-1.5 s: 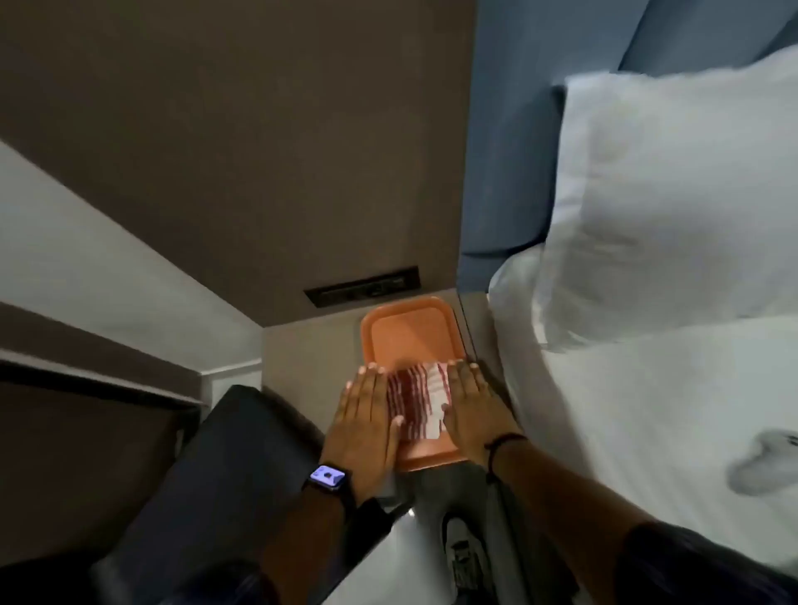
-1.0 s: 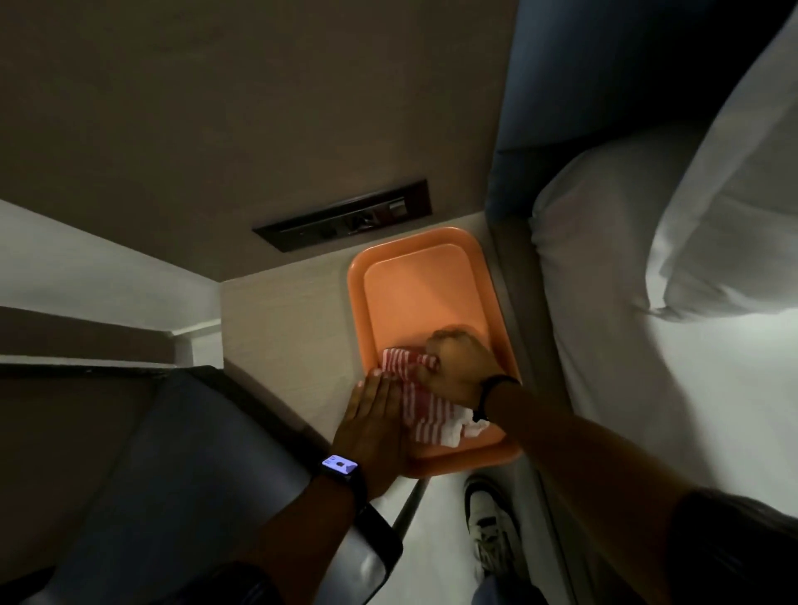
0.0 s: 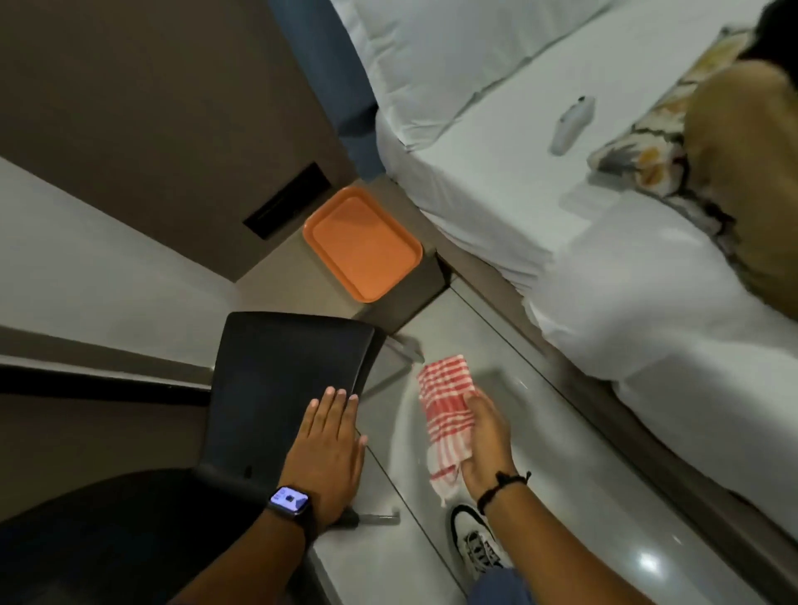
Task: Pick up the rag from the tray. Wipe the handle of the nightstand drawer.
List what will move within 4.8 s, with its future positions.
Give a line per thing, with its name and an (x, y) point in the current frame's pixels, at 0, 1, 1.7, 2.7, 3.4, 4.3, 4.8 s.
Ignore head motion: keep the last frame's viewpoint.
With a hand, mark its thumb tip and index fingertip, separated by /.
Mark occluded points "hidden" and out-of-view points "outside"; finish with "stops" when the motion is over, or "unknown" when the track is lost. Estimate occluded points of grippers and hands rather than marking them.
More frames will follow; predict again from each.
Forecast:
red and white striped rag: (446, 420) (377, 537) (382, 521) (376, 516) (365, 522) (392, 539) (371, 514)
left hand: (364, 437)/(350, 400) (362, 533)/(360, 499) (372, 543)/(373, 502) (369, 529)/(363, 492) (360, 525)/(362, 491) (377, 530)/(375, 493) (371, 525)/(366, 487)
right hand: (462, 401)/(451, 390) (364, 512)/(346, 498) (356, 516)/(352, 498) (368, 500)/(363, 487) (365, 502)/(362, 486) (372, 516)/(351, 498) (374, 496)/(360, 509)

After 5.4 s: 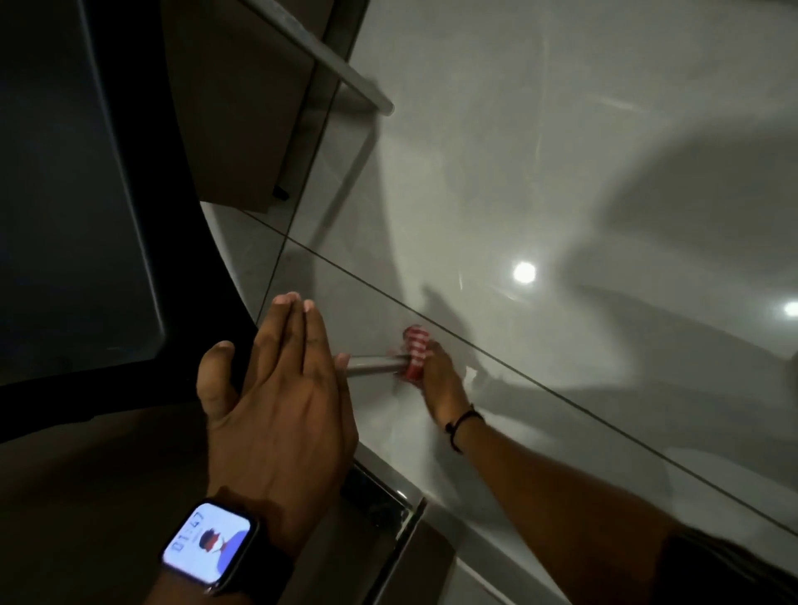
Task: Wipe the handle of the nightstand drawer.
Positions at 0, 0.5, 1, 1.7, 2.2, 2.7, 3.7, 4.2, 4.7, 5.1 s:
red and white striped rag: (415, 354) (400, 372) (379, 360) (344, 344) (392, 359) (409, 355) outside (292, 50) outside outside
left hand: (333, 358)/(300, 299) (342, 352)/(305, 294) (347, 350)/(311, 268) (285, 365)/(250, 292) (290, 366)/(271, 302) (297, 348)/(267, 299) outside outside outside outside
right hand: (417, 361)/(400, 347) (405, 342)/(392, 354) (344, 333)/(323, 338) (323, 334)/(308, 320) (399, 338)/(378, 352) (420, 328)/(407, 352) outside (300, 23)/(313, 50) outside outside

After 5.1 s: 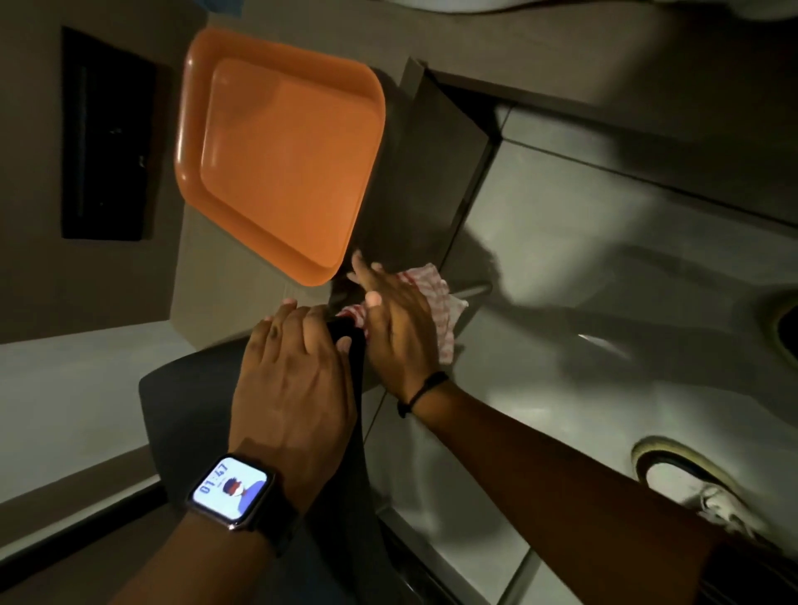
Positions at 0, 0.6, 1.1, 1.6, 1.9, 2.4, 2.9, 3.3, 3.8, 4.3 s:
red and white striped rag: (421, 304) (408, 305) (442, 299) (460, 298) (411, 296) (468, 291) (436, 288) (430, 298) (461, 286) (442, 290)
left hand: (340, 344)/(325, 328) (345, 344)/(323, 319) (348, 326)/(322, 287) (348, 327)/(319, 291) (348, 341)/(323, 298) (356, 329)/(323, 287) (354, 329)/(324, 285) (355, 329)/(329, 286) (358, 325)/(332, 285) (349, 324)/(324, 288)
right hand: (373, 284)/(355, 262) (372, 303)/(337, 289) (416, 306)/(404, 288) (442, 288)/(426, 289) (371, 318)/(358, 278) (449, 289)/(438, 281) (426, 295)/(414, 285) (411, 309)/(397, 294) (454, 291)/(441, 290) (431, 299)/(424, 298)

